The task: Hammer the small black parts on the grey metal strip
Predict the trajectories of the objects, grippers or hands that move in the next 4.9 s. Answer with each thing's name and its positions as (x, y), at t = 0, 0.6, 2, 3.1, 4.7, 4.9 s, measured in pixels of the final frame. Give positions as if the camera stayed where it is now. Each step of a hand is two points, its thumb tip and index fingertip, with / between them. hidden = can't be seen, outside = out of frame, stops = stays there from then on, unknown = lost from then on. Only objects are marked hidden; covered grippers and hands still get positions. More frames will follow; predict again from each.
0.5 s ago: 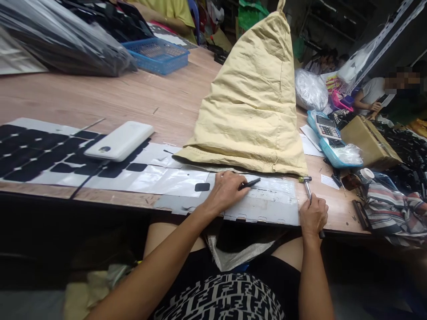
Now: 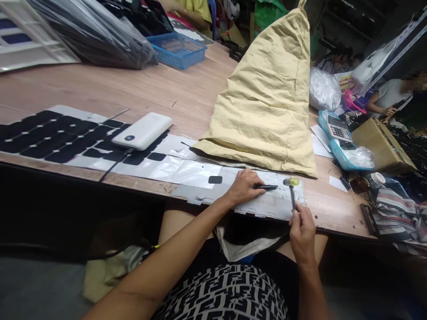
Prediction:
small yellow-faced hammer: (293, 198) (281, 200) (323, 193) (323, 193) (272, 194) (266, 197)
left hand: (264, 190)/(264, 187) (265, 190)/(265, 186) (254, 246)/(257, 241) (239, 154)/(236, 154) (260, 188)/(258, 188) (259, 187)/(255, 189)
right hand: (296, 212)/(294, 202) (286, 212)/(281, 196) (323, 199)/(325, 194) (323, 199)/(325, 194) (275, 205)/(271, 189) (273, 207)/(268, 191)

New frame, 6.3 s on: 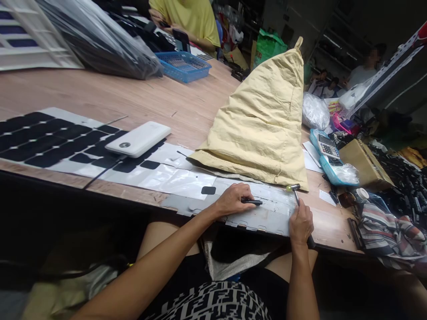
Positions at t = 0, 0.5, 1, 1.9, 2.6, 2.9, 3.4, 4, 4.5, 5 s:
small yellow-faced hammer: (297, 200) (295, 200) (296, 199) (294, 199) (294, 199) (294, 200) (295, 199) (283, 204) (269, 208) (284, 204)
left hand: (254, 206)/(252, 204) (241, 246)/(242, 241) (242, 246)/(242, 239) (247, 167)/(252, 153) (261, 173)/(256, 173) (257, 177)/(252, 179) (256, 199)/(255, 196) stops
right hand: (299, 207)/(300, 199) (297, 208)/(298, 199) (296, 207)/(297, 199) (297, 208)/(297, 200) (297, 208)/(297, 200) (297, 208)/(297, 201) (297, 208)/(298, 200) (285, 213)/(285, 200) (275, 219)/(270, 204) (287, 213)/(284, 200)

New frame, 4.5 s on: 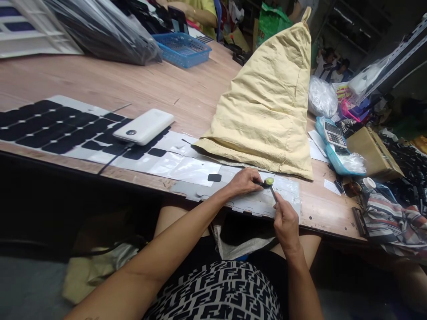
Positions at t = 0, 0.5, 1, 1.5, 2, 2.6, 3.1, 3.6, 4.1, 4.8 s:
small yellow-faced hammer: (274, 196) (289, 192) (303, 191) (302, 190) (301, 190) (302, 190) (302, 191) (302, 190) (302, 194) (273, 198)
small black pen-shaped part: hidden hidden hidden hidden hidden hidden hidden (264, 172) (267, 185) (265, 186)
left hand: (261, 188)/(260, 186) (261, 188)/(260, 186) (263, 191)/(262, 187) (245, 232)/(244, 234) (247, 174)/(246, 177) (251, 154)/(255, 141) (260, 157)/(258, 155) (264, 177)/(263, 175) (264, 189)/(266, 184) (265, 190)/(262, 186)
right hand: (280, 206)/(275, 191) (292, 200)/(289, 189) (305, 198)/(305, 191) (303, 197)/(304, 191) (303, 198)/(304, 191) (303, 198)/(304, 191) (303, 198)/(304, 191) (303, 198)/(304, 191) (301, 201)/(301, 192) (279, 208)/(274, 195)

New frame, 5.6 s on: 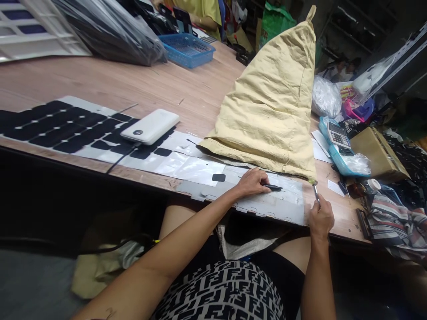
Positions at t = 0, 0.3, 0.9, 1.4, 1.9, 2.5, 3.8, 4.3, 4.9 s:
small yellow-faced hammer: (317, 196) (323, 196) (321, 196) (321, 196) (321, 197) (320, 197) (282, 197) (296, 194) (313, 194)
small black pen-shaped part: (272, 187) (274, 196) hidden hidden hidden hidden hidden hidden hidden
small black pen-shaped part: hidden hidden hidden hidden hidden (282, 171) (270, 185) (272, 187) (266, 200)
left hand: (268, 190)/(266, 186) (271, 203)/(269, 199) (267, 232)/(266, 229) (274, 172)/(277, 160) (281, 159)/(271, 168) (283, 175)/(281, 174) (271, 190)/(272, 186) (270, 190)/(272, 186) (268, 201)/(270, 198)
right hand: (317, 202)/(316, 193) (324, 203)/(324, 196) (323, 204)/(323, 196) (322, 204)/(322, 197) (322, 204)/(323, 197) (321, 204)/(323, 197) (289, 204)/(282, 194) (300, 200)/(296, 190) (316, 199)/(315, 193)

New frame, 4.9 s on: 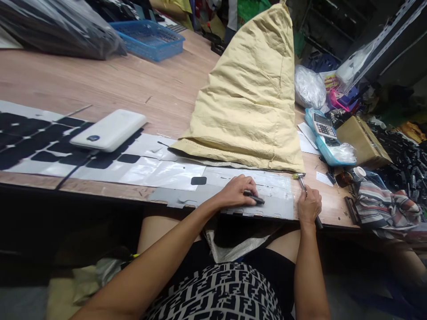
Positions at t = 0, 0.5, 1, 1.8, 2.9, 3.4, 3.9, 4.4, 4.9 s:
small yellow-faced hammer: (304, 187) (304, 186) (304, 187) (303, 187) (304, 186) (301, 187) (264, 192) (276, 189) (312, 188)
small black pen-shaped part: hidden hidden hidden hidden (254, 179) (257, 180) (254, 179) (257, 180) (258, 208)
left hand: (256, 198)/(258, 195) (242, 237)/(246, 229) (234, 161)/(238, 158) (240, 149)/(240, 146) (250, 182)/(251, 179) (255, 184)/(255, 180) (255, 183)/(255, 182) (255, 183)/(257, 180) (254, 210)/(256, 205)
right hand: (306, 192)/(306, 186) (306, 192)/(306, 186) (305, 192)/(306, 186) (305, 192)/(305, 186) (305, 191)/(306, 186) (301, 194)/(299, 187) (272, 198)/(265, 188) (281, 196)/(277, 186) (313, 191)/(312, 186)

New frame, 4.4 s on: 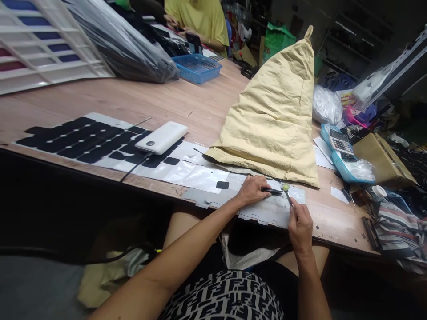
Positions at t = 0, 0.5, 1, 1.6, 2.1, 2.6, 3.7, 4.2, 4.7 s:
small yellow-faced hammer: (290, 201) (325, 204) (322, 203) (322, 202) (322, 202) (324, 205) (287, 210) (321, 204) (320, 204)
small black pen-shaped part: (272, 191) (271, 219) hidden hidden hidden hidden hidden hidden hidden
small black pen-shaped part: hidden hidden hidden hidden (274, 180) (274, 197) (272, 197) (276, 206) (263, 238)
left hand: (270, 193)/(271, 191) (268, 221)/(269, 216) (256, 241)/(260, 237) (278, 187)/(273, 181) (274, 182)/(276, 176) (270, 199)/(270, 193) (270, 200)/(272, 197) (272, 207)/(272, 205) (258, 242)/(263, 237)
right hand: (294, 208)/(291, 198) (326, 207)/(326, 202) (324, 209)/(324, 203) (325, 209)/(324, 203) (324, 209)/(324, 203) (325, 211)/(324, 206) (294, 217)/(288, 205) (323, 210)/(322, 202) (322, 211)/(322, 203)

